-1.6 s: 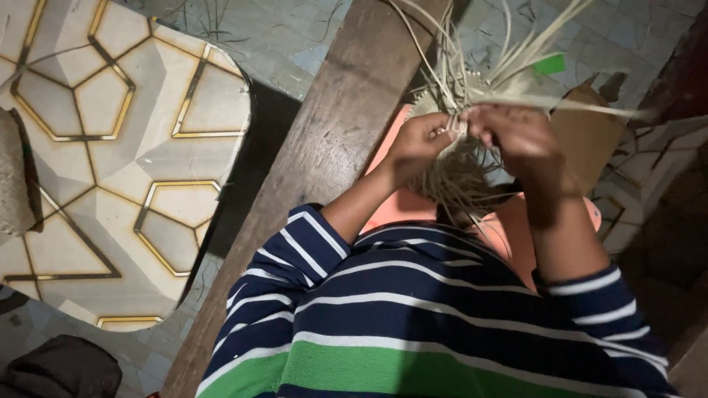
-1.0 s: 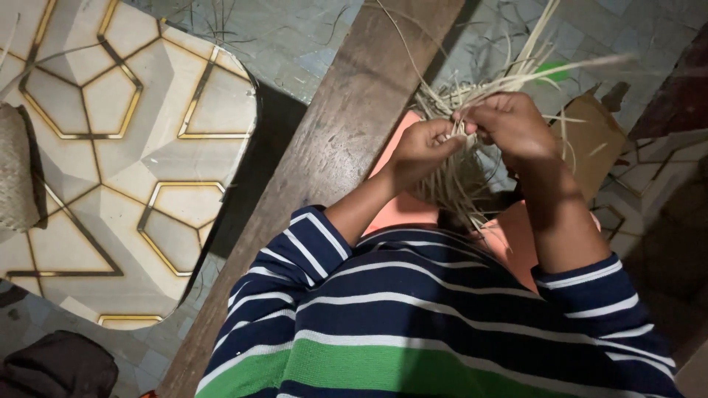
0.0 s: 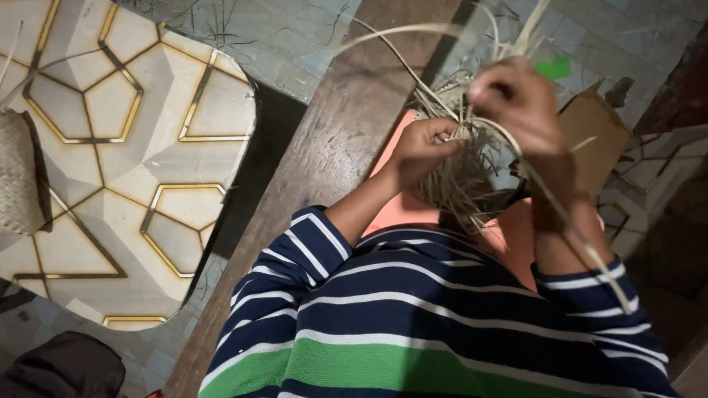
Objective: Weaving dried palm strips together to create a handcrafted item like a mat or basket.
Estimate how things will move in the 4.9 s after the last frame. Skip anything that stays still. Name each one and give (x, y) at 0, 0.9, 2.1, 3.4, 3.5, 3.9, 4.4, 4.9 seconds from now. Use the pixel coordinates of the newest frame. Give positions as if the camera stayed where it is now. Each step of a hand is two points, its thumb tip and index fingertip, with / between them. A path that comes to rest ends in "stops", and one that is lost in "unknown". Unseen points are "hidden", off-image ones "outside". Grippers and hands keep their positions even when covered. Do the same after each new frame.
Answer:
left hand: (466, 146)/(465, 139) (461, 138)/(458, 135) (457, 146)/(459, 143) (461, 141)/(452, 136) (460, 139)/(453, 132) (455, 149)/(458, 135) (447, 163)/(456, 142) (453, 145)/(453, 127)
right hand: (474, 95)/(472, 95) (459, 159)/(466, 165) (507, 102)/(481, 51) (462, 120)/(472, 134) (458, 118)/(470, 125) (459, 106)/(468, 102) (450, 98)/(464, 98) (475, 109)/(473, 111)

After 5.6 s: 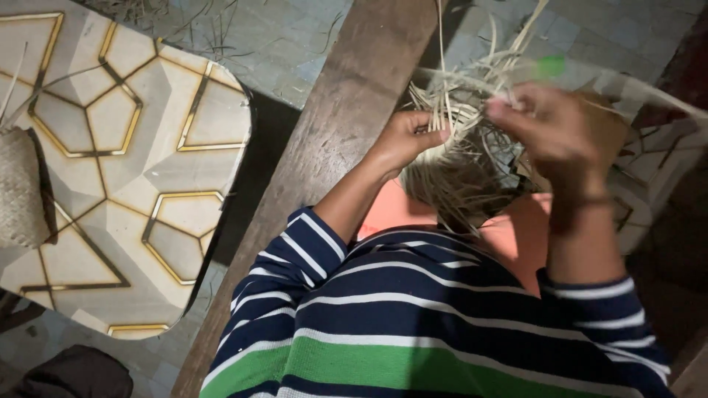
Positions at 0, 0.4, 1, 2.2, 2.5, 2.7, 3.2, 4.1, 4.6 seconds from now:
left hand: (451, 136)/(448, 130) (448, 139)/(439, 129) (444, 149)/(451, 135) (463, 153)/(448, 149) (454, 163)/(457, 152) (456, 165)/(458, 155) (448, 149)/(449, 141) (440, 125)/(443, 130) (453, 145)/(440, 148)
right hand: (501, 107)/(511, 122) (457, 111)/(463, 122) (457, 109)/(458, 106) (449, 107)/(456, 114) (446, 98)/(445, 99) (441, 108)/(446, 105) (471, 77)/(469, 82) (459, 151)/(454, 131) (603, 165)/(600, 96)

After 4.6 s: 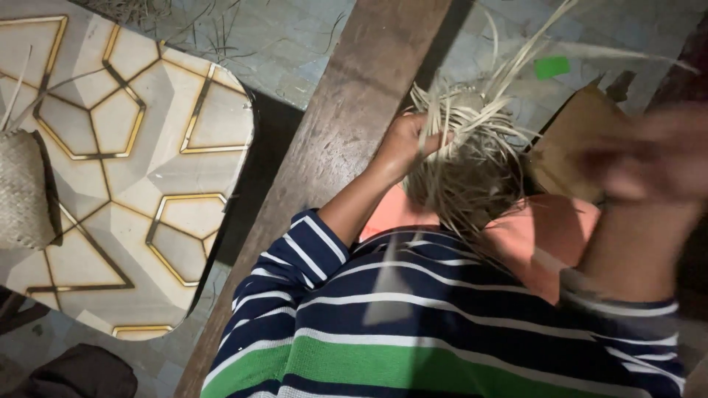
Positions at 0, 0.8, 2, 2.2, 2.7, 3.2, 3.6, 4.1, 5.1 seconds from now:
partly woven palm basket with loose strips: (462, 144) (439, 136) (438, 131) (435, 130) (444, 130) (453, 135) (448, 137) (447, 136) (438, 133)
left hand: (453, 143)/(440, 147) (377, 27)/(388, 41) outside outside (439, 126)/(435, 121) (434, 130)/(441, 126) (449, 138)/(444, 129) (440, 138)/(436, 127) (431, 132)/(429, 125)
right hand: (605, 161)/(600, 91) (428, 187)/(458, 196) (431, 177)/(457, 186) (425, 171)/(456, 184) (419, 183)/(435, 183) (490, 178)/(477, 173) (450, 127)/(460, 119) (450, 144)/(450, 128) (442, 144)/(438, 138)

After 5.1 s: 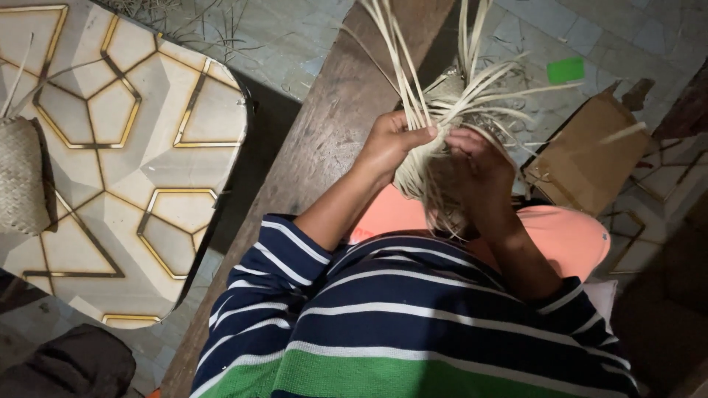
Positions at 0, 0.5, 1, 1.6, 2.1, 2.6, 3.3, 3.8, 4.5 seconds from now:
partly woven palm basket with loose strips: (445, 135) (454, 135) (457, 136) (460, 135) (461, 141) (466, 135) (457, 145) (470, 127) (475, 136)
left hand: (437, 134)/(436, 125) (454, 143)/(450, 140) (464, 157)/(459, 148) (459, 149)/(458, 140) (451, 137)/(451, 133) (445, 134)/(445, 126) (449, 141)/(451, 128) (470, 138)/(464, 131) (462, 143)/(456, 134)
right hand: (448, 147)/(444, 141) (464, 145)/(468, 141) (477, 147)/(469, 139) (468, 139)/(467, 131) (463, 130)/(473, 127) (422, 124)/(414, 94) (447, 121)/(437, 126) (383, 113)/(386, 115) (338, 152)/(343, 152)

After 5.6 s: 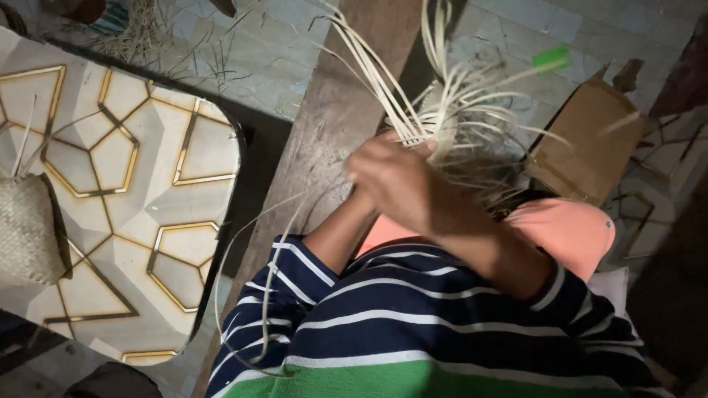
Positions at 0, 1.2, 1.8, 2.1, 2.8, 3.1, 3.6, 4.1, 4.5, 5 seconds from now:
partly woven palm basket with loose strips: (448, 142) (446, 150) (448, 154) (447, 156) (444, 163) (446, 168) (448, 165) (442, 171) (431, 170) (426, 177)
left hand: (416, 152)/(401, 145) (426, 139)/(414, 134) (428, 148)/(414, 157) (430, 146)/(418, 156) (439, 146)/(428, 153) (428, 148)/(414, 145) (437, 184)/(439, 157) (428, 172)/(433, 156) (418, 148)/(410, 128) (406, 122)/(402, 122)
right hand: (362, 178)/(356, 173) (327, 183)/(326, 181) (315, 192)/(317, 190) (317, 194)/(314, 191) (463, 156)/(468, 150) (451, 158)/(461, 159) (456, 139)/(468, 141) (459, 158)/(445, 138) (442, 156)/(444, 143) (439, 173)/(439, 167)

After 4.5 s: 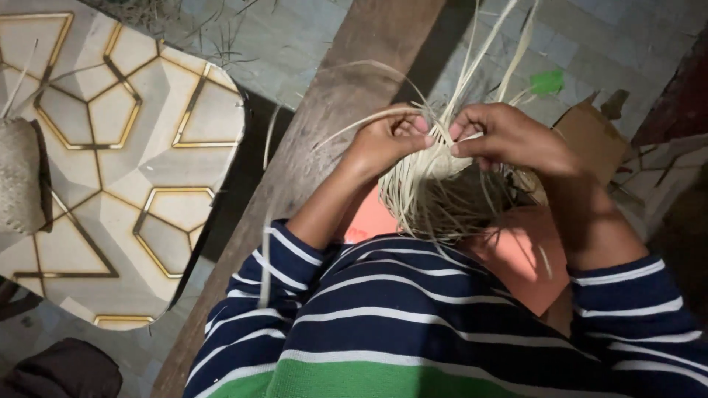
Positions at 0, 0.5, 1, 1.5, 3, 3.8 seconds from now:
partly woven palm basket with loose strips: (442, 168) (437, 174) (434, 177) (434, 176) (431, 153) (441, 153)
left hand: (432, 144)/(425, 125) (421, 118)/(417, 117) (412, 109)/(408, 113) (410, 107)/(404, 113) (425, 146)/(422, 138) (426, 133)/(434, 129)
right hand: (455, 154)/(457, 141) (450, 172)/(450, 166) (440, 167)/(437, 165) (438, 168)/(436, 166) (437, 148)/(442, 137) (463, 94)/(458, 80)

